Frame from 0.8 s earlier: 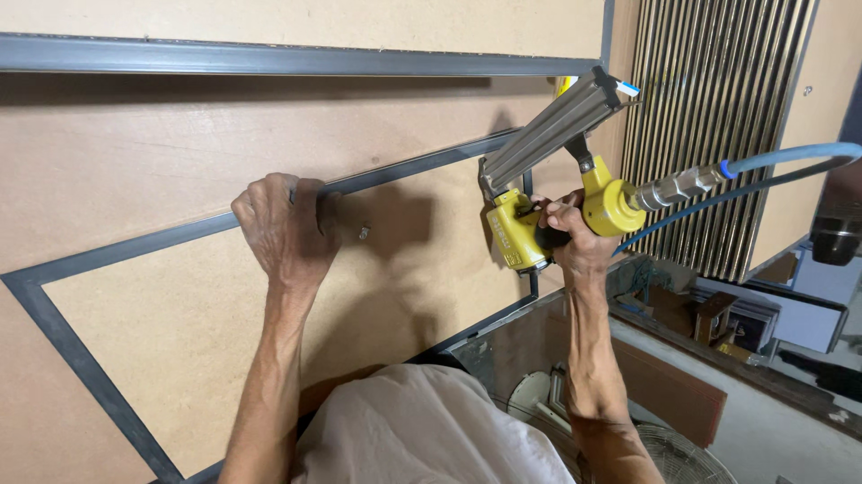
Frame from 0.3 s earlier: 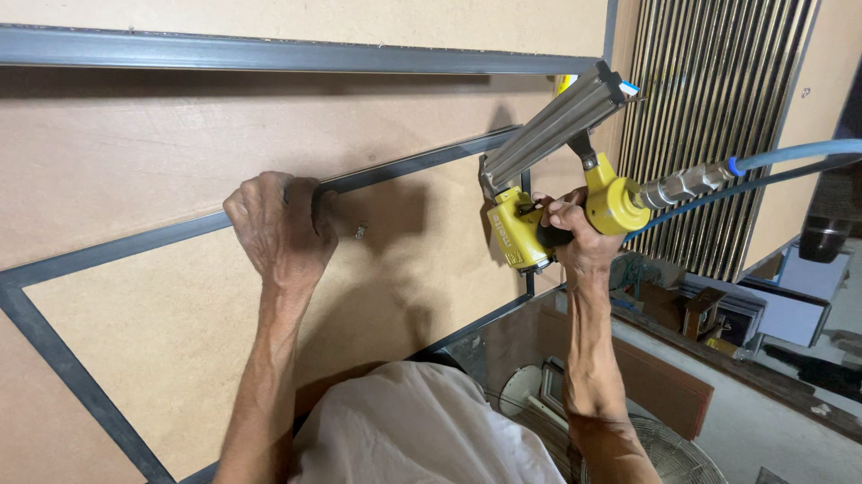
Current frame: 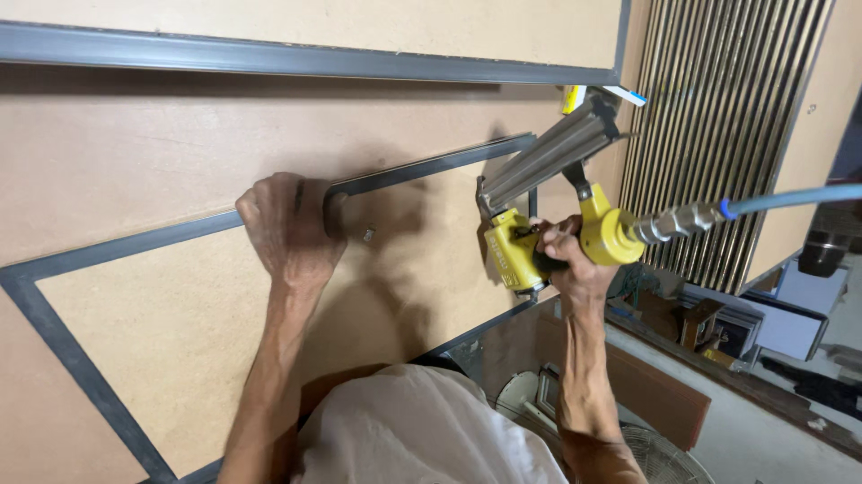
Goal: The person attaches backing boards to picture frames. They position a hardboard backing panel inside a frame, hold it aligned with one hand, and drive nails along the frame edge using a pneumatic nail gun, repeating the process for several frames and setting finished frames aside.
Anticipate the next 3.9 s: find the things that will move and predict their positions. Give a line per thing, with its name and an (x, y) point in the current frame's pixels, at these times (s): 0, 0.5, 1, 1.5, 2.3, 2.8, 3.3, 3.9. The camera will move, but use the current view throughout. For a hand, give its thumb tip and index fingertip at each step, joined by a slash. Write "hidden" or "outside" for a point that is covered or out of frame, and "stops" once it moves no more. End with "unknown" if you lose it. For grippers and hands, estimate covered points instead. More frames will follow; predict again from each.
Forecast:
yellow pneumatic nail gun with blue hose: (555, 215) (473, 228) (465, 242) (345, 249) (337, 238) (180, 160) (127, 171) (218, 271)
left hand: (341, 194)/(327, 191) (354, 190)/(333, 183) (357, 185)/(339, 178) (199, 213)/(163, 203) (185, 238)/(98, 216) (181, 354)/(142, 354) (180, 351)/(140, 350) (173, 348)/(135, 344)
right hand: (557, 238)/(563, 234) (476, 260)/(483, 260) (469, 275)/(471, 273) (367, 288)/(366, 279) (361, 275)/(367, 270) (237, 189)/(222, 179) (195, 193)/(171, 185) (267, 287)/(262, 287)

